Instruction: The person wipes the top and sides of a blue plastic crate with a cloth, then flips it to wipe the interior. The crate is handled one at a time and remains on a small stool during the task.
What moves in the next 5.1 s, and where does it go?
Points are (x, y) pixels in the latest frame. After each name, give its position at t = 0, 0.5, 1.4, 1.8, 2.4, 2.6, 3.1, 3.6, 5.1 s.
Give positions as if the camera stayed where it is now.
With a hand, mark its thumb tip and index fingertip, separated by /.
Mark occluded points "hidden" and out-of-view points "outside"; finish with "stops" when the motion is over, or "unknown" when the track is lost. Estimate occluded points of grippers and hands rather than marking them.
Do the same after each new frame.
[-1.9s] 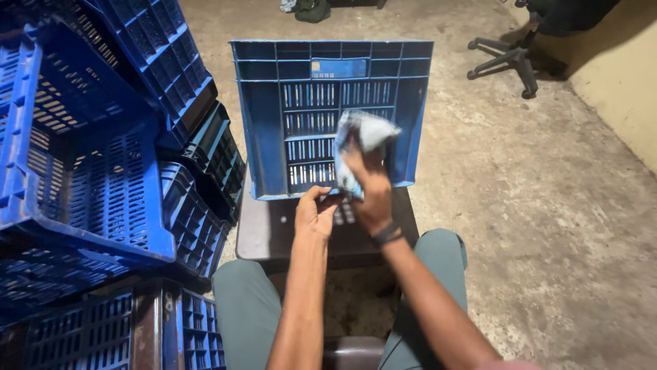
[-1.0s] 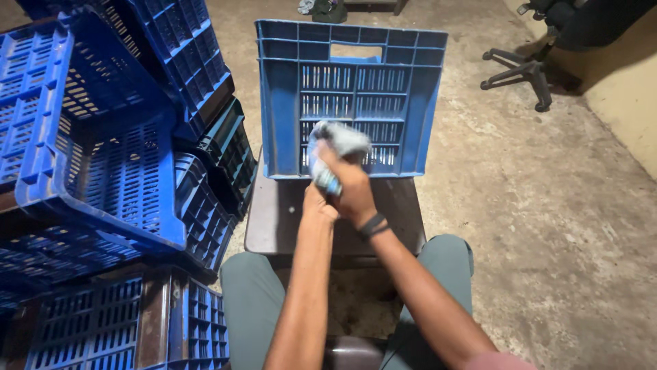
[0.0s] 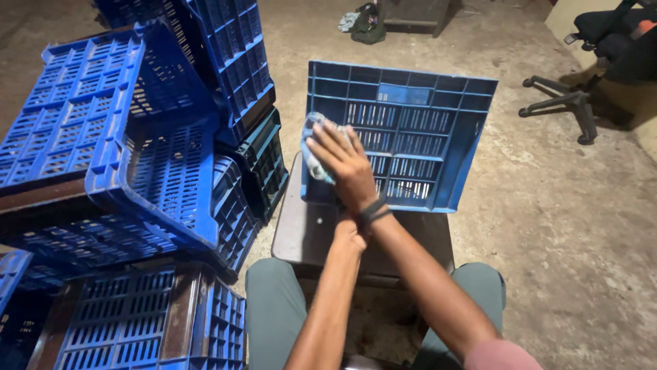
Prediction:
light blue-grey cloth: (320, 146) (329, 128) (339, 123) (332, 175) (358, 187) (377, 189) (468, 121) (459, 151) (353, 146)
left hand: (357, 197)/(365, 190) (366, 200)/(366, 199) (366, 199)/(367, 197) (355, 196)/(359, 187) (357, 190)/(358, 185) (356, 200)/(359, 194) (353, 205)/(354, 202) (360, 202)/(361, 198) (357, 201)/(362, 197)
right hand: (324, 161)/(309, 142) (334, 142)/(321, 128) (338, 132)/(331, 116) (341, 184)/(322, 177) (369, 200)/(360, 184) (398, 200)/(389, 189) (489, 139)/(488, 117) (452, 177)/(469, 150) (375, 152)/(365, 143)

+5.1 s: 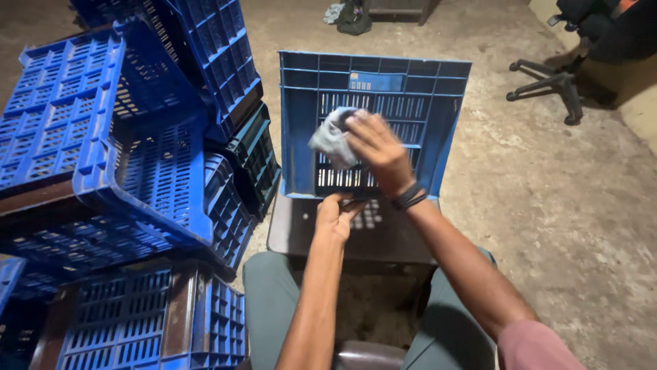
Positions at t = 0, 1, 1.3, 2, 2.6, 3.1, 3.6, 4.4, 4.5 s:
blue plastic crate: (369, 126) (374, 121) (373, 122) (376, 135) (404, 160) (373, 168) (373, 150) (388, 146) (392, 146)
light blue-grey cloth: (336, 137) (373, 115) (362, 153) (412, 84) (481, 153) (490, 163) (490, 122) (335, 173) (343, 178)
left hand: (347, 193)/(351, 189) (356, 191)/(357, 189) (352, 191)/(357, 190) (372, 222)/(371, 215) (302, 248)/(309, 246) (254, 141)/(247, 143) (292, 179)/(269, 192) (337, 229)/(332, 225) (333, 228)/(334, 230)
right hand: (357, 142)/(347, 134) (381, 115)/(376, 102) (370, 179)/(366, 172) (434, 113)/(440, 93) (527, 114)/(507, 111) (545, 117)/(530, 112) (521, 110)/(512, 104) (338, 180)/(335, 166) (346, 186)/(340, 168)

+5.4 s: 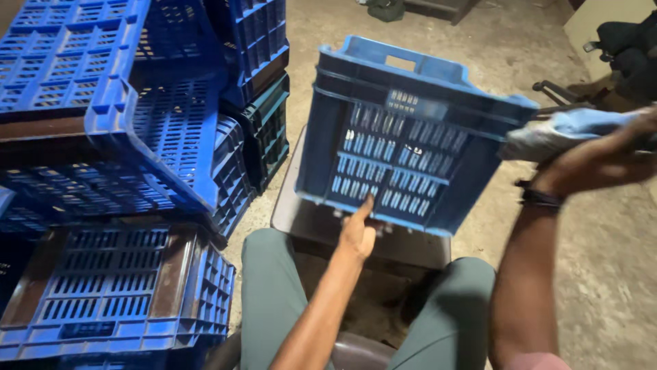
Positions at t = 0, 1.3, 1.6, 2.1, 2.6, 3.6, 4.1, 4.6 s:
blue plastic crate: (400, 139) (410, 94) (411, 91) (411, 101) (405, 104) stops
light blue-grey cloth: hidden (488, 116) (470, 170) (456, 90) (425, 165) (417, 158) (465, 89) (418, 171)
left hand: (371, 199)/(373, 192) (387, 151)/(384, 147) (387, 151)/(387, 149) (389, 160)/(386, 154) (381, 160)/(388, 161) (380, 164)/(384, 161) (385, 163)/(382, 157) (380, 165)/(384, 165)
right hand: (604, 110)/(619, 101) (489, 139)/(488, 115) (471, 189)/(472, 169) (460, 98)/(464, 72) (418, 195)/(428, 168) (426, 185)/(417, 167) (488, 98)/(486, 72) (413, 200)/(411, 187)

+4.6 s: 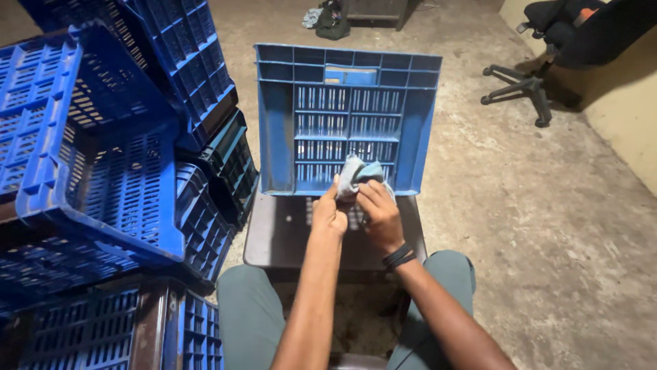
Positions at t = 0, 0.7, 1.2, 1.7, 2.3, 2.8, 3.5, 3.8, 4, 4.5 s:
blue plastic crate: (346, 120) (351, 117) (353, 114) (360, 122) (353, 118) (354, 118) (351, 122) (349, 127) (350, 139) (350, 144)
light blue-grey cloth: (359, 177) (323, 121) (283, 111) (284, 158) (290, 99) (285, 124) (322, 172) (330, 129) (353, 117) (347, 165)
left hand: (335, 177)/(339, 177) (341, 182)/(345, 171) (337, 178)/(340, 170) (329, 178)/(333, 171) (339, 183)/(344, 182) (331, 178)/(336, 179) (333, 177)/(339, 173) (337, 194)/(338, 192) (336, 205)/(334, 200) (338, 210)/(342, 209)
right hand: (362, 204)/(356, 192) (329, 166)/(307, 142) (299, 140)/(277, 136) (291, 180)/(283, 176) (285, 128)/(273, 115) (297, 161)/(277, 151) (338, 199)/(315, 187) (353, 140)/(342, 139) (377, 128)/(361, 122) (366, 207)/(352, 170)

